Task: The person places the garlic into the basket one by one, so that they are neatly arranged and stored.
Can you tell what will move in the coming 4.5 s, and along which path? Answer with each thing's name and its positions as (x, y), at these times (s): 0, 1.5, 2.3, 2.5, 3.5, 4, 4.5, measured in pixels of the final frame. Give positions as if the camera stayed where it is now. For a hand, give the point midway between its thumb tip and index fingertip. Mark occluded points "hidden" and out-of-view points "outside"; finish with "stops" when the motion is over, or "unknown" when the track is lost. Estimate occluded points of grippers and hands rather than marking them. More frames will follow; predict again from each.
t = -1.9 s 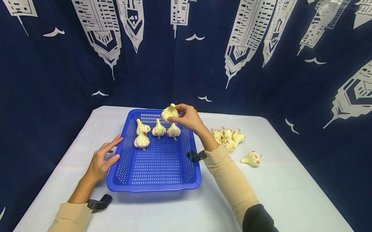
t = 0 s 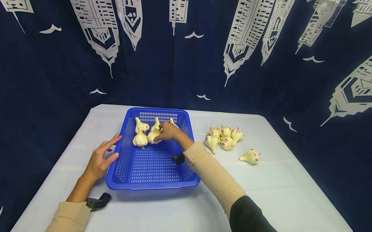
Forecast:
right hand: (160, 135) (161, 137) (162, 131) (162, 131) (172, 120) (176, 118) (187, 117)

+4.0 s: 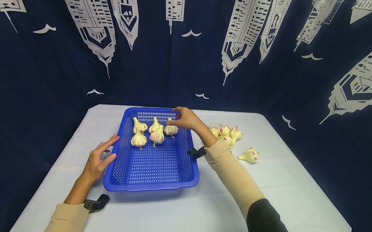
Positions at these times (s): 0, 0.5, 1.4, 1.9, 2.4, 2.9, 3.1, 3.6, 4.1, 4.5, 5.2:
white garlic bulb: (249, 155) (249, 155) (249, 155) (249, 155) (249, 155) (249, 155) (249, 155) (249, 155) (249, 154) (249, 153) (245, 145)
right hand: (174, 117) (185, 116) (211, 121) (223, 127) (237, 133) (247, 143) (249, 146) (252, 149) (252, 153) (253, 153) (248, 144)

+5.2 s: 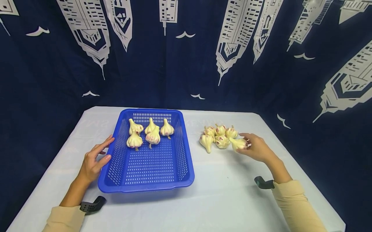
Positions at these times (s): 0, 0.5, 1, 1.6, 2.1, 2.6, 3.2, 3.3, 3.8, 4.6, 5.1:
white garlic bulb: (239, 144) (231, 140) (223, 138) (212, 134) (206, 131) (195, 124) (181, 120) (179, 120) (170, 126) (164, 134) (164, 136)
right hand: (242, 143) (235, 140) (227, 139) (217, 136) (211, 133) (202, 126) (186, 120) (184, 120) (176, 126) (170, 135) (170, 136)

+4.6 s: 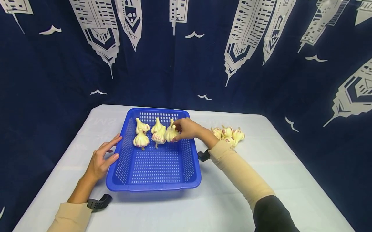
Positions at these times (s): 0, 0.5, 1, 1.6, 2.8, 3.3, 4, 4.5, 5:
white garlic bulb: (171, 134) (171, 136) (172, 140) (172, 140) (175, 143) stops
right hand: (177, 135) (176, 137) (177, 141) (177, 142) (180, 134) (185, 130) (200, 126) (217, 127) (228, 132)

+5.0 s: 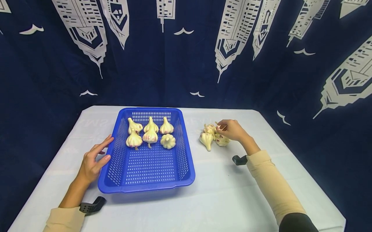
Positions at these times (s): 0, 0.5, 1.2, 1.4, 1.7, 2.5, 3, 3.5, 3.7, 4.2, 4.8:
white garlic bulb: (222, 140) (222, 140) (223, 138) (224, 137) (226, 135) (222, 129) (218, 126) (210, 124) (206, 123) (190, 119) (165, 121)
right hand: (221, 129) (223, 133) (224, 137) (226, 136) (227, 134) (224, 129) (220, 126) (213, 125) (210, 124) (195, 120) (171, 122)

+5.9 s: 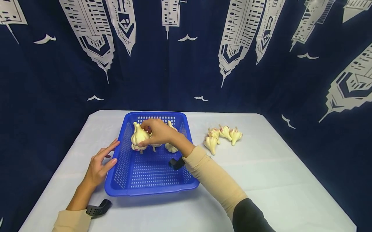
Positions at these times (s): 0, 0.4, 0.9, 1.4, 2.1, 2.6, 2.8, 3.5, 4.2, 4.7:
white garlic bulb: (140, 137) (137, 145) (138, 152) stops
right hand: (144, 139) (142, 145) (143, 153) (142, 154) (141, 149) (140, 140) (146, 132) (182, 124) (206, 127) (217, 134)

